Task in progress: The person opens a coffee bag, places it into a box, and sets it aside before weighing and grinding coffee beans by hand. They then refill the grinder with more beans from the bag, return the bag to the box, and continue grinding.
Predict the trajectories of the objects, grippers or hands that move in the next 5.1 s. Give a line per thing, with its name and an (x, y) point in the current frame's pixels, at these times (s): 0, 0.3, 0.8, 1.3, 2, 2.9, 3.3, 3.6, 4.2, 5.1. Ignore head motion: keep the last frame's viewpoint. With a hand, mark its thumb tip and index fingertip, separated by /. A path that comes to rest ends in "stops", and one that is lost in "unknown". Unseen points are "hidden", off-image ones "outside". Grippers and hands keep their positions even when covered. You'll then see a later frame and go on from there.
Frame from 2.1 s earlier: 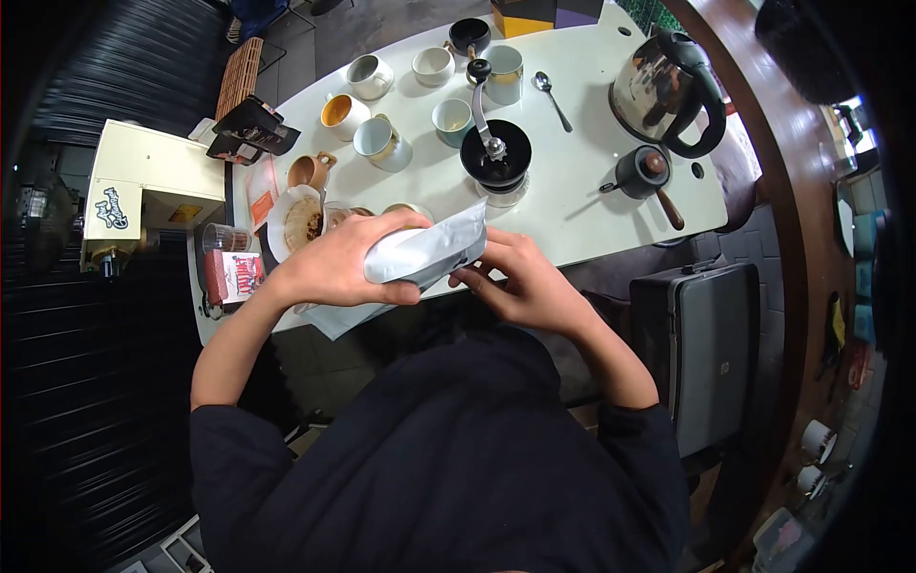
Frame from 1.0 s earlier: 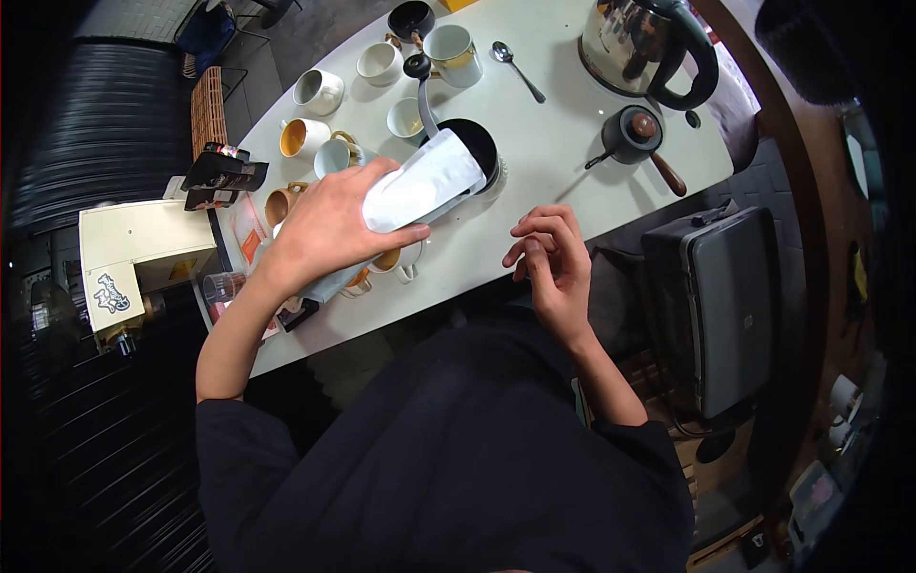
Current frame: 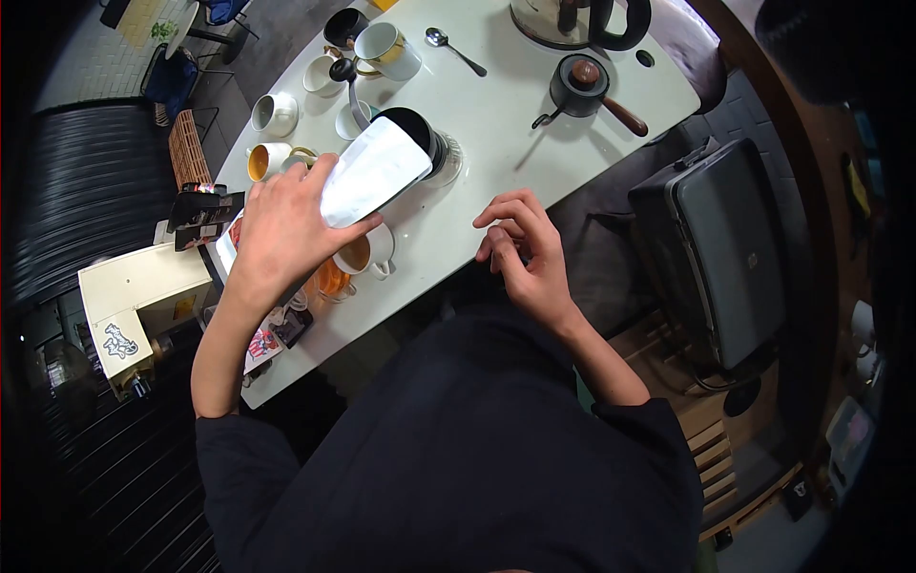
silver-white coffee bag: (364, 180) (351, 183) (320, 229) (308, 247) (314, 249) (323, 252) (324, 255) (323, 255) (319, 258) (322, 271)
left hand: (366, 220)/(329, 163) (368, 208)/(335, 166) (351, 197)/(337, 177) (352, 210)/(329, 194) (354, 209)/(327, 192) (367, 215)/(326, 205) (367, 212)/(325, 206) (369, 210)/(326, 203) (365, 210)/(324, 206) (333, 291)/(313, 222)
right hand: (496, 234)/(481, 226) (487, 203)/(455, 184) (407, 170)/(390, 155) (431, 151)/(405, 148) (447, 149)/(419, 140) (445, 156)/(420, 149) (444, 156)/(423, 149) (446, 156)/(425, 150) (445, 160)/(419, 147) (448, 228)/(423, 223)

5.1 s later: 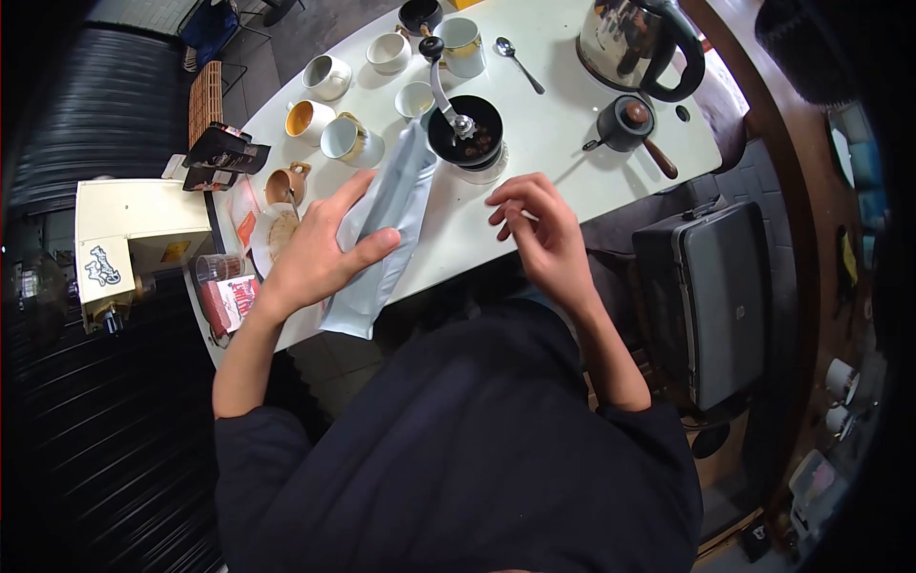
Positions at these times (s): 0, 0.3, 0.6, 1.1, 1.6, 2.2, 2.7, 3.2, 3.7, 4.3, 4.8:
silver-white coffee bag: (386, 222) (363, 237) (352, 317) (371, 356) (315, 322) (294, 343) (299, 371) (267, 410) (239, 427) (233, 429) (228, 426)
left hand: (405, 240)/(381, 174) (367, 312)/(358, 204) (361, 364)/(341, 244) (352, 390)/(302, 264) (286, 399)/(331, 258) (277, 340)/(259, 301) (274, 350)/(263, 311) (250, 389)/(245, 367) (223, 415)/(226, 402) (221, 420)/(230, 413) (214, 416)/(219, 411)
right hand: (511, 213)/(492, 203) (439, 254)/(415, 243) (399, 281)/(366, 254) (381, 304)/(344, 257) (333, 314)/(328, 284) (297, 317)/(288, 296) (296, 351)/(292, 340) (263, 402)/(263, 396) (233, 418)/(239, 418) stops

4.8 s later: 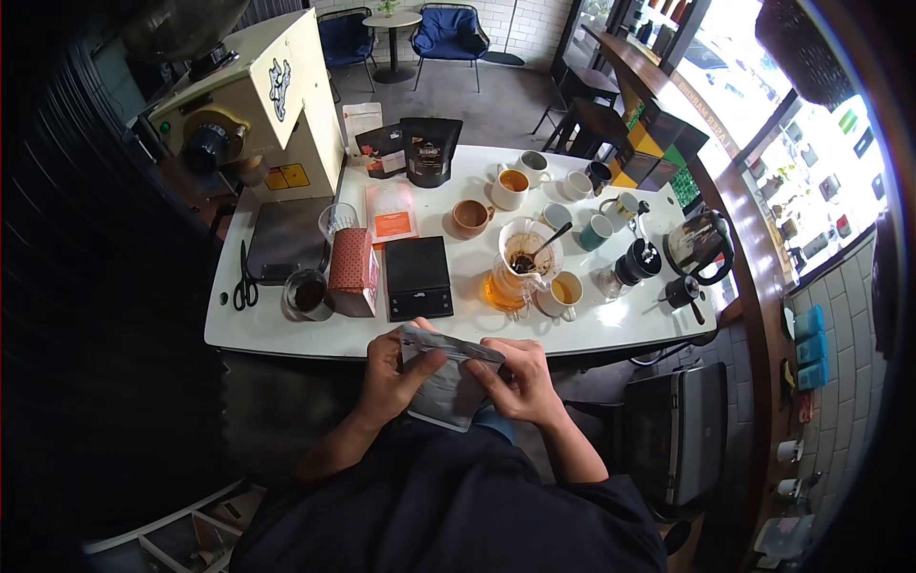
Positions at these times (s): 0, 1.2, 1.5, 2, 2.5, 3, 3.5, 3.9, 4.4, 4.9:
silver-white coffee bag: (449, 377) (460, 392) (455, 397) (452, 391) (457, 390) (478, 390) (490, 389) (424, 287) (373, 245) (387, 223)
red patterned coffee box: (353, 271) (353, 271) (353, 271) (353, 271) (353, 271) (360, 258) (362, 269) (368, 265) (367, 280) (399, 277)
left hand: (446, 352)/(440, 352) (428, 360)/(451, 355) (426, 371)/(451, 362) (461, 410)/(439, 359) (455, 406)/(429, 343) (370, 284)/(347, 243) (342, 265)/(332, 252) (325, 253)/(322, 256) (320, 239)/(309, 230) (340, 203)/(332, 192)
right hand: (469, 366)/(483, 370) (479, 382)/(466, 376) (492, 391)/(473, 389) (452, 390)/(463, 350) (463, 405)/(453, 376) (490, 406)/(480, 367) (509, 408)/(491, 372) (436, 314)/(438, 269) (390, 266)/(387, 226) (405, 247)/(406, 201)

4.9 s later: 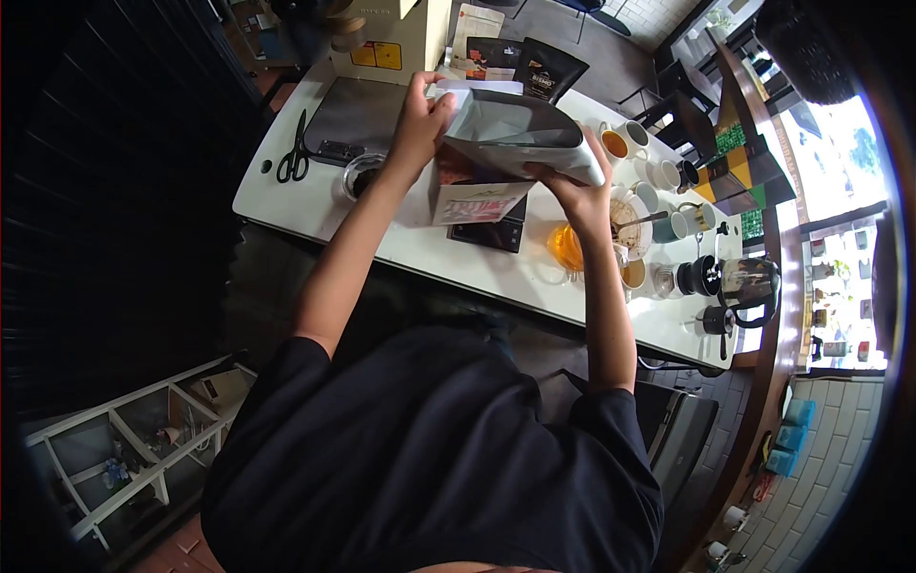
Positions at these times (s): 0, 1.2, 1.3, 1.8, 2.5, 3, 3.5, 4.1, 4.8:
silver-white coffee bag: (515, 138) (549, 151) (550, 153) (544, 155) (528, 160) (524, 158) (514, 159) (500, 164) hidden
red patterned coffee box: (479, 196) (502, 202) (503, 203) (499, 205) (496, 203) (504, 196) (502, 202) (505, 197) (509, 185)
left hand: (453, 97)/(445, 82) (489, 182)/(500, 168) (492, 188)/(502, 174) (486, 215)/(481, 180) (478, 190)/(460, 146) (497, 204)/(476, 136) (515, 190)/(507, 129) (514, 197)/(496, 127) (511, 199)/(510, 164)
right hand: (527, 171)/(544, 122) (553, 175)/(567, 149) (554, 176)/(568, 149) (549, 181)/(564, 152) (534, 187)/(546, 147) (535, 183)/(547, 146) (534, 178)/(538, 136) (523, 179)/(525, 155) (544, 192)/(535, 175)

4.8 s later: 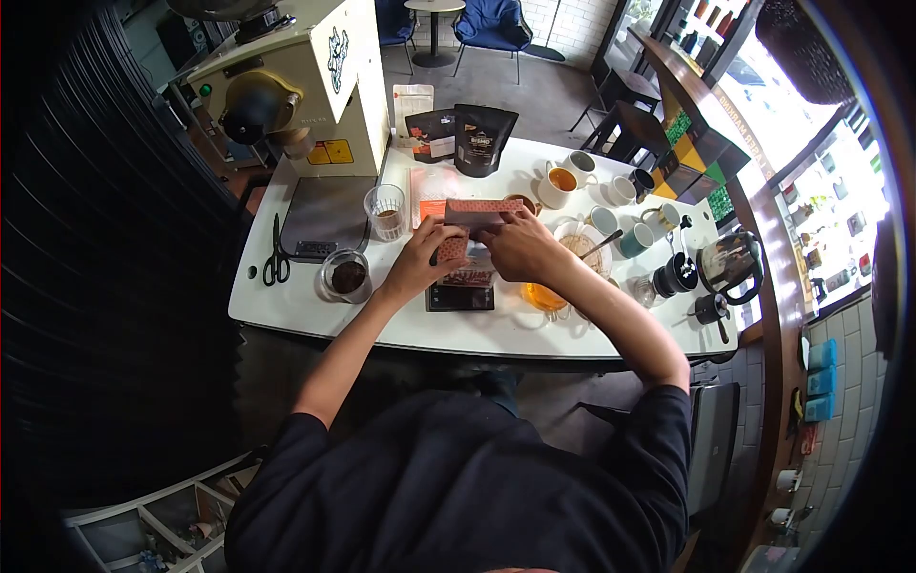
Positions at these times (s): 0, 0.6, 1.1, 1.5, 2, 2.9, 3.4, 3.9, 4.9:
red patterned coffee box: (467, 251) (464, 251) (464, 254) (456, 251) (421, 247) (431, 240) (424, 246) stops
left hand: (468, 265)/(460, 234) (471, 269)/(457, 219) (471, 277)/(458, 220) (457, 278)/(445, 214) (424, 261)/(412, 212) (436, 264)/(388, 220) (431, 260)/(395, 214) (432, 261)/(395, 214) (417, 250)/(400, 213)
right hand: (497, 250)/(486, 236) (507, 267)/(473, 244) (507, 263)/(461, 242) (498, 272)/(452, 243) (452, 237)/(431, 215) (464, 223)/(457, 193) (436, 240)/(427, 224) (436, 242)/(431, 227) (433, 242)/(434, 231)

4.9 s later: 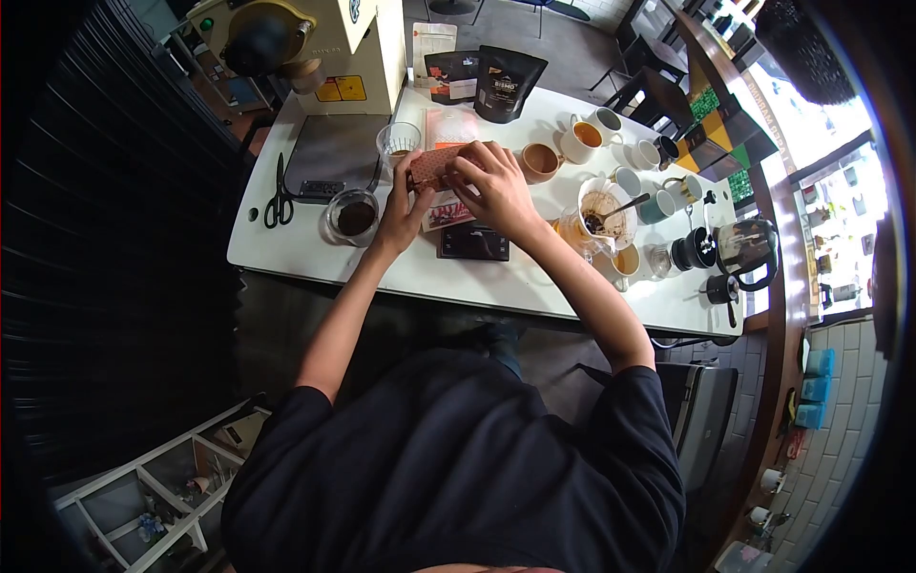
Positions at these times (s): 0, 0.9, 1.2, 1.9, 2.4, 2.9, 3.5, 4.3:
red patterned coffee box: (442, 188) (451, 188) (451, 188) (447, 192) (452, 167) (446, 94) (421, 114) (469, 98)
left hand: (434, 191)/(417, 152) (438, 181)/(431, 157) (437, 181)/(433, 158) (426, 180)/(438, 161) (397, 178)/(384, 150) (398, 259)/(396, 243) (388, 257)/(392, 248) (561, 307)/(569, 292)
right hand: (453, 184)/(454, 172) (481, 182)/(479, 167) (479, 180)/(487, 171) (464, 204)/(459, 159) (471, 185)/(469, 143) (431, 61)/(451, 30) (393, 79)/(423, 62) (725, 239)/(725, 245)

